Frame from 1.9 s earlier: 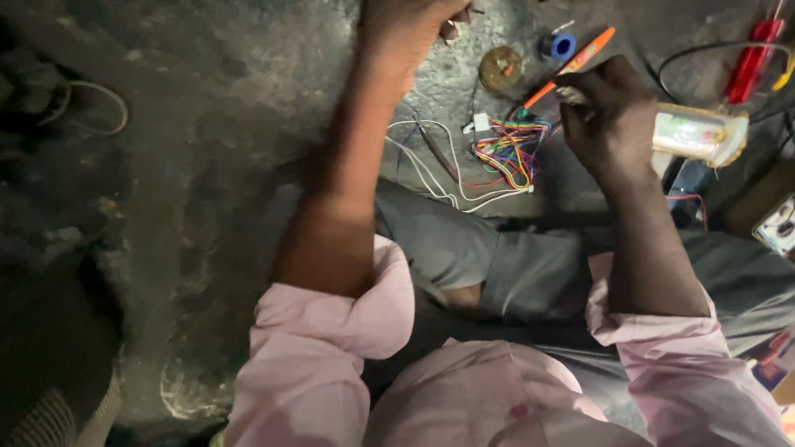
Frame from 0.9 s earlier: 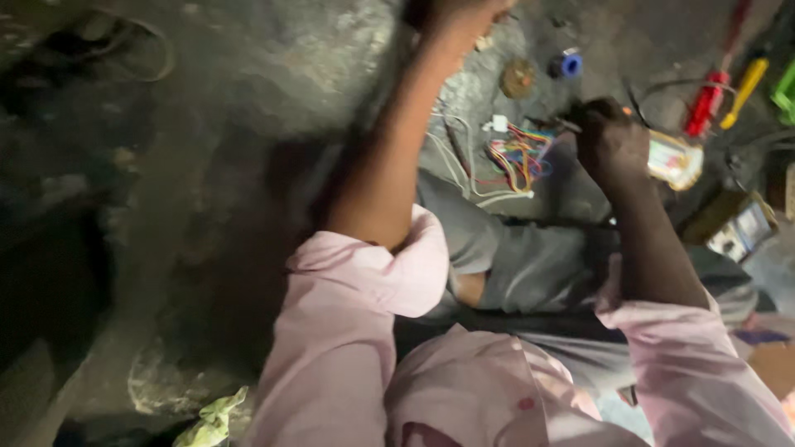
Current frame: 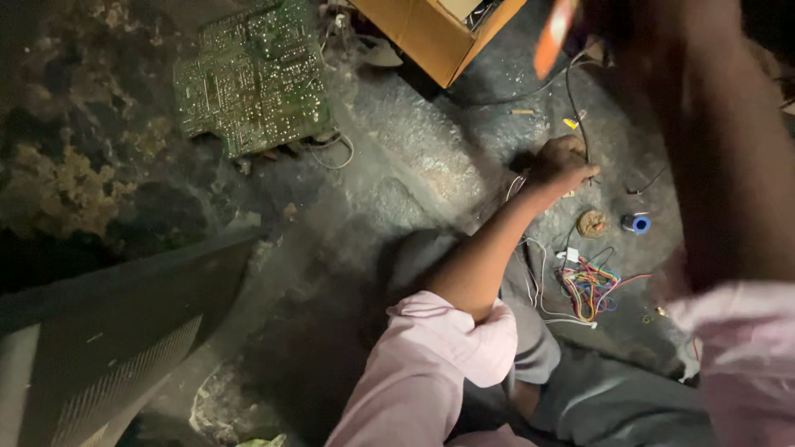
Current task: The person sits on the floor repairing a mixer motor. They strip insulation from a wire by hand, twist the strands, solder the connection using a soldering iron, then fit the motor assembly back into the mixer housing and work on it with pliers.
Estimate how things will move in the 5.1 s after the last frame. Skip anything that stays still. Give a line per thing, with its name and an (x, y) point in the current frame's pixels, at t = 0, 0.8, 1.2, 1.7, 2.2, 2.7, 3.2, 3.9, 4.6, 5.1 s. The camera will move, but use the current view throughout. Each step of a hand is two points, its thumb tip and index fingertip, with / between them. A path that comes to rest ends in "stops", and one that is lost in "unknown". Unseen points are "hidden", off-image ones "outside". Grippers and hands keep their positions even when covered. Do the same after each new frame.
metal wire stripper: (669, 256) (633, 240) (604, 238) (599, 223) (598, 220) (595, 222) (594, 221) (587, 225) stops
dark power cable: (576, 114) (585, 147) (576, 156) (586, 156) stops
left hand: (610, 164)/(597, 159) (601, 178)/(593, 165) (586, 184)/(582, 176) (596, 182)/(591, 175) (598, 182)/(594, 178) (599, 179)/(595, 178) (600, 179)/(595, 178) (593, 180)/(589, 178) stops
right hand: (579, 14)/(582, 19) (616, 250)/(616, 241) (591, 249)/(607, 239) (593, 231)/(601, 221) (590, 223)/(594, 218) (587, 225)/(587, 228) (585, 224)/(584, 226) (577, 226)/(576, 232) (576, 227)/(577, 227) (576, 225)/(578, 226)

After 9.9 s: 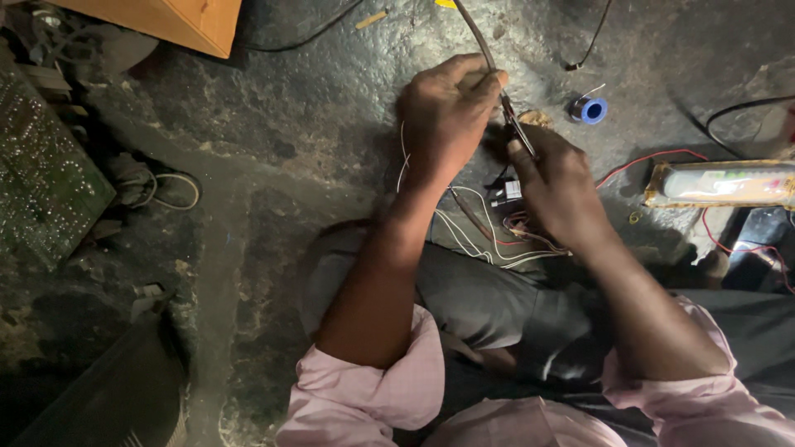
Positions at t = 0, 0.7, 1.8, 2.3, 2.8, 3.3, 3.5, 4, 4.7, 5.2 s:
left hand: (500, 75)/(492, 68) (503, 77)/(498, 71) (501, 74)/(495, 72) (498, 75)/(495, 73) (503, 81)/(500, 77) (499, 82)/(495, 80) (502, 80)/(499, 74) (501, 83)/(497, 81) stops
right hand: (514, 144)/(519, 130) (514, 146)/(519, 149) (510, 142)/(522, 141) (507, 145)/(518, 144) (509, 147)/(514, 150) (506, 147)/(514, 154) (507, 147)/(508, 146) (508, 148)/(518, 155) (506, 148)/(509, 147) (503, 149)/(511, 151)

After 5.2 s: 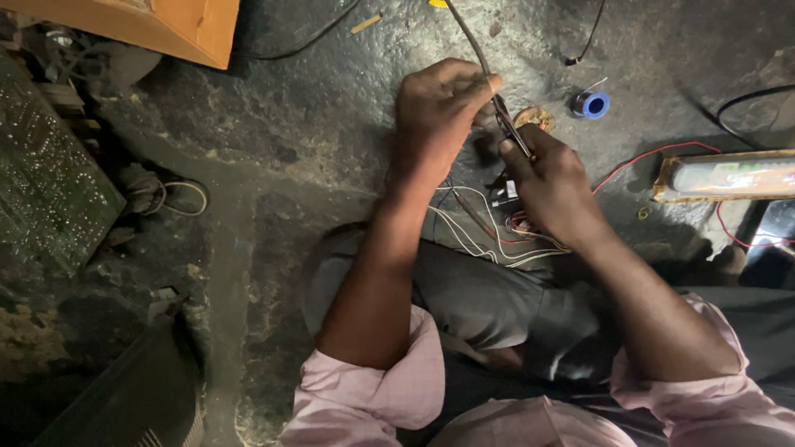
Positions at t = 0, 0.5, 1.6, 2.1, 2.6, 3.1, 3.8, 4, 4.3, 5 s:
left hand: (499, 78)/(494, 80) (491, 74)/(490, 66) (490, 76)/(488, 65) stops
right hand: (505, 147)/(514, 148) (504, 145)/(509, 146) (506, 145)/(516, 134) (509, 145)/(521, 139) (507, 144)/(519, 124) (515, 149)/(524, 120) (511, 145)/(523, 133) stops

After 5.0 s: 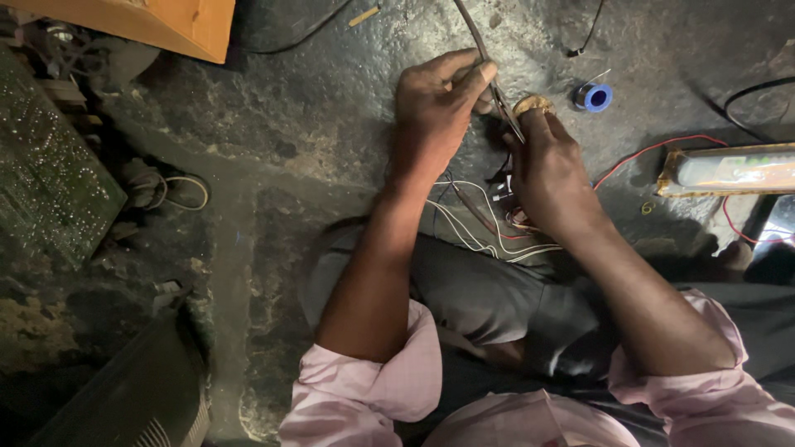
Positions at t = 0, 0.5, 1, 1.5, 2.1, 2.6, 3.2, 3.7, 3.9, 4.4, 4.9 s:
metal wire stripper: (513, 124) (513, 123) (512, 130) (511, 129) (511, 129) (510, 127) (512, 130) (498, 160) (493, 171) (480, 200) (480, 200)
dark power cable: (476, 34) (480, 36) (478, 37) (477, 36) (476, 37) (469, 35) (472, 37) (445, 21) (436, 5) (459, 3) outside
left hand: (493, 69)/(487, 51) (495, 71)/(490, 52) (494, 72)/(491, 64) (495, 74)/(491, 63) (493, 74)/(488, 65) (489, 71)/(487, 64) (490, 77)/(491, 72) (472, 56)/(463, 42) (470, 53)/(470, 31) (521, 109)/(503, 24) (496, 57)/(497, 18)
right hand: (512, 138)/(522, 123) (508, 138)/(521, 120) (505, 141)/(520, 138) (501, 141)/(512, 129) (503, 139)/(515, 135) (500, 138)/(514, 134) (501, 140)/(512, 135) (504, 155)/(519, 118) (479, 182)/(499, 130) (514, 87)/(515, 57) (523, 56)/(519, 46)

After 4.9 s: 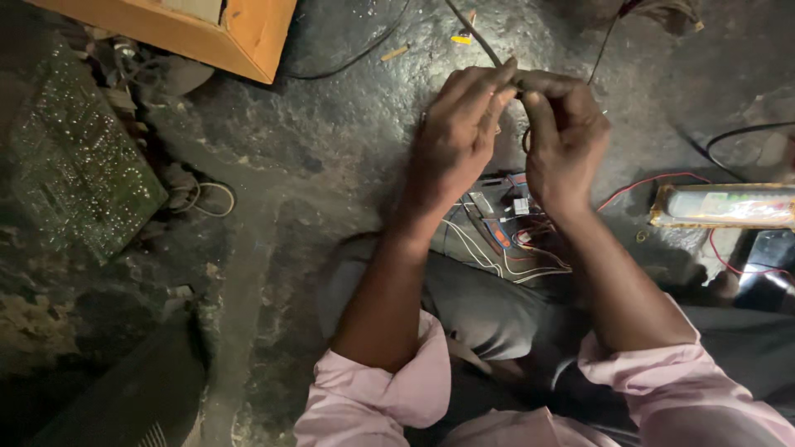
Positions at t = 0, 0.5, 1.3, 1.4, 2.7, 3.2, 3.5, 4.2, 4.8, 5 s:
dark power cable: (479, 40) (466, 33) (475, 35) (464, 35) (461, 31) (442, 32) (445, 34) (456, 31) (461, 32) (464, 34)
left hand: (511, 93)/(513, 61) (492, 77)/(506, 61) (504, 93)/(518, 70) (503, 91)/(513, 71) (505, 91)/(504, 63) (502, 88)/(497, 68) (493, 89)/(488, 70) (497, 92)/(505, 71) (505, 105)/(510, 78) (501, 94)/(507, 75)
right hand: (532, 94)/(529, 86) (532, 86)/(524, 87) (539, 81)/(531, 77) (531, 84)/(526, 80) (535, 84)/(533, 80) (526, 97)/(528, 94) (517, 98)/(518, 89) (512, 95)/(525, 83) (523, 92)/(519, 96) (521, 82)/(517, 86)

